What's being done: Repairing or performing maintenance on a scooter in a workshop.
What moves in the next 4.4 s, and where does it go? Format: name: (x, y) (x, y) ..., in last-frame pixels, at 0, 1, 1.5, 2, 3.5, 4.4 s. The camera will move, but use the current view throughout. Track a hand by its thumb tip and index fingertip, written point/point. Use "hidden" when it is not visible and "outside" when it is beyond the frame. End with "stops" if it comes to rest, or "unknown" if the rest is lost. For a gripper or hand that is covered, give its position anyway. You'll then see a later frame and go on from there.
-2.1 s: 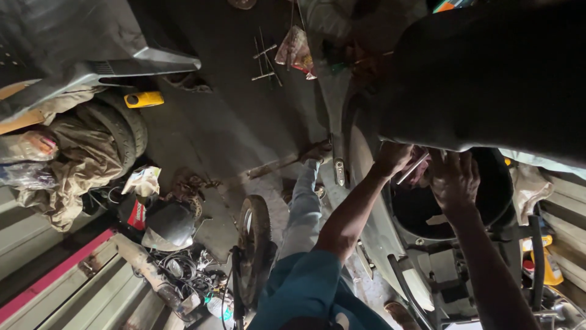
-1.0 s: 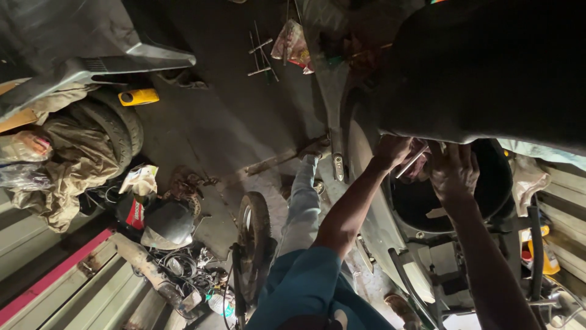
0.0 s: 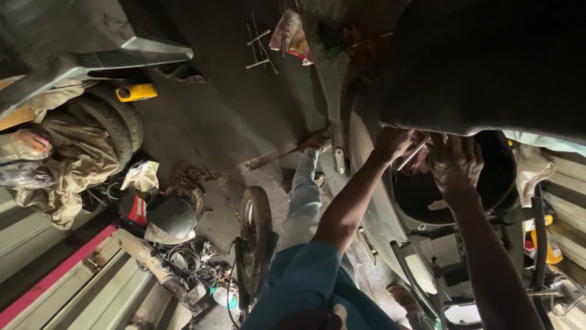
metal T-handle socket wrench: (413, 154) (417, 119) (429, 124) (419, 123) (411, 138) (412, 133)
left hand: (408, 128)/(413, 124) (416, 120)/(420, 110) (420, 124)/(425, 113) (410, 122)/(414, 111) (403, 133)/(407, 117) (393, 124)/(400, 123)
right hand: (429, 137)/(434, 121) (426, 126)/(435, 122) (426, 128)/(434, 127) (416, 138)/(416, 124) (406, 146)/(409, 127) (422, 136)/(430, 135)

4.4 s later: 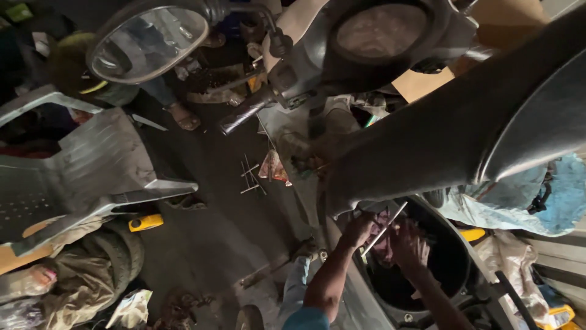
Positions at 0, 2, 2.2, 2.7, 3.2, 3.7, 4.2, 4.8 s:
metal T-handle socket wrench: (385, 228) (389, 226) (388, 228) (387, 229) (383, 226) (375, 218) (371, 215) (384, 209)
right hand: (390, 228)/(397, 227) (391, 233)/(382, 220) (391, 233)/(382, 222) (387, 233)/(383, 225) (382, 231)/(377, 224) (377, 222)/(375, 216) (368, 234)/(370, 220) (361, 226)/(373, 209)

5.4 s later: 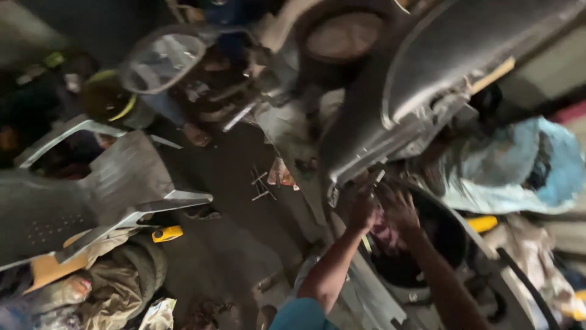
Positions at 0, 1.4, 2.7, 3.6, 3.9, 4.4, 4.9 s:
metal T-handle socket wrench: (374, 191) (369, 202) (364, 197) (367, 193) (359, 197) (363, 203) (374, 190)
left hand: (372, 198)/(373, 179) (371, 186)/(364, 184) (372, 190)/(361, 179) (366, 185)/(356, 181) (359, 187)/(348, 182) (367, 193)/(360, 184) (372, 186)/(366, 178)
right hand: (382, 226)/(381, 192) (376, 206)/(376, 195) (361, 210)/(366, 208) (381, 223)/(387, 222) (371, 226)/(377, 223) (365, 231)/(371, 223) (386, 234)/(387, 228)

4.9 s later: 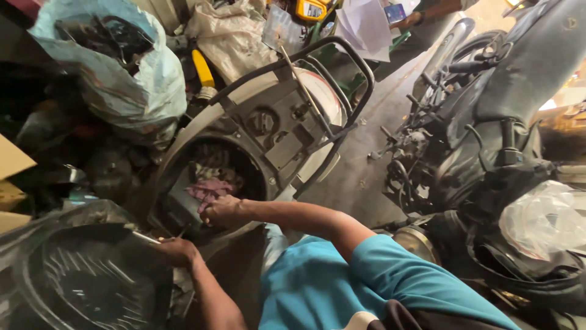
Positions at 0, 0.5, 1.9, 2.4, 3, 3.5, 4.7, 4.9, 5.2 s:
metal T-handle socket wrench: (165, 242) (164, 239) (173, 257) (173, 259) (175, 260) (184, 243) (180, 258) (182, 254) (187, 251)
left hand: (161, 237)/(153, 243) (168, 238)/(152, 248) (177, 255)/(171, 259) (182, 255)/(159, 257) (173, 256)/(141, 266) (172, 243)/(172, 246) (154, 266)/(152, 294) (157, 264)/(152, 290) (164, 253)/(163, 263)
right hand: (212, 225)/(206, 223) (162, 259)/(139, 257) (174, 249)/(165, 256) (186, 256)/(174, 259) (184, 245)/(169, 249) (197, 238)/(179, 230) (188, 251)/(189, 249) (191, 250)/(191, 247) (191, 255)/(191, 250)

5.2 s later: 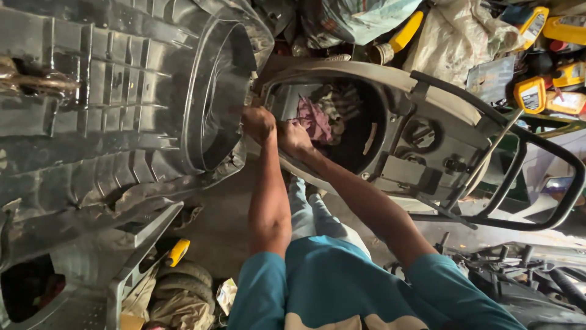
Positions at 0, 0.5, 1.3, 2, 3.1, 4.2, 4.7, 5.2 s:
metal T-handle socket wrench: (272, 125) (273, 128) (267, 112) (268, 110) (296, 122) (334, 121) (351, 152) (352, 115)
left hand: (258, 106)/(249, 110) (267, 105)/(253, 102) (262, 92)/(243, 83) (259, 86)/(245, 83) (311, 105)/(303, 93) (337, 123)/(332, 120) (357, 162)/(354, 149) (330, 145)/(329, 126)
right hand: (275, 131)/(277, 128) (274, 134)/(275, 129) (271, 122)/(271, 124) (270, 120)/(271, 119) (284, 130)/(282, 120) (333, 131)/(324, 134) (346, 146)/(327, 141) (351, 118)/(337, 114)

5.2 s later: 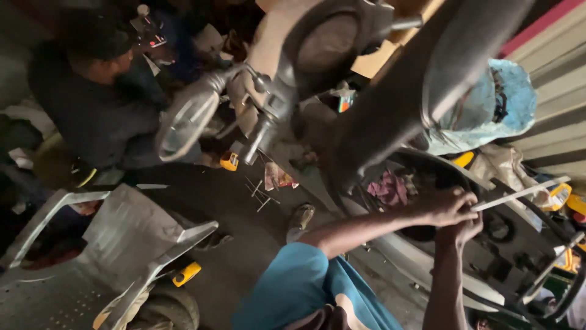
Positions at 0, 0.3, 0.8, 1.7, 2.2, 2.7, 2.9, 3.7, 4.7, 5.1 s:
metal T-handle socket wrench: (490, 204) (490, 205) (487, 204) (476, 224) (421, 209) (382, 217) (379, 219) (373, 217) (369, 196) (356, 195)
left hand: (475, 216)/(474, 204) (467, 211)/(470, 202) (465, 201)/(470, 194) (473, 226)/(479, 220) (412, 208)/(413, 202) (379, 208)/(367, 198) (378, 209)/(366, 204) (368, 225)/(366, 215) (351, 186)/(348, 189) (350, 183)/(351, 185)
right hand: (476, 207)/(466, 201) (477, 207)/(465, 202) (463, 202)/(478, 201) (488, 224)/(464, 214) (424, 216)/(424, 213) (387, 212)/(386, 206) (382, 208)/(379, 196) (374, 209)/(376, 205) (364, 196)/(364, 187) (350, 200)/(351, 195)

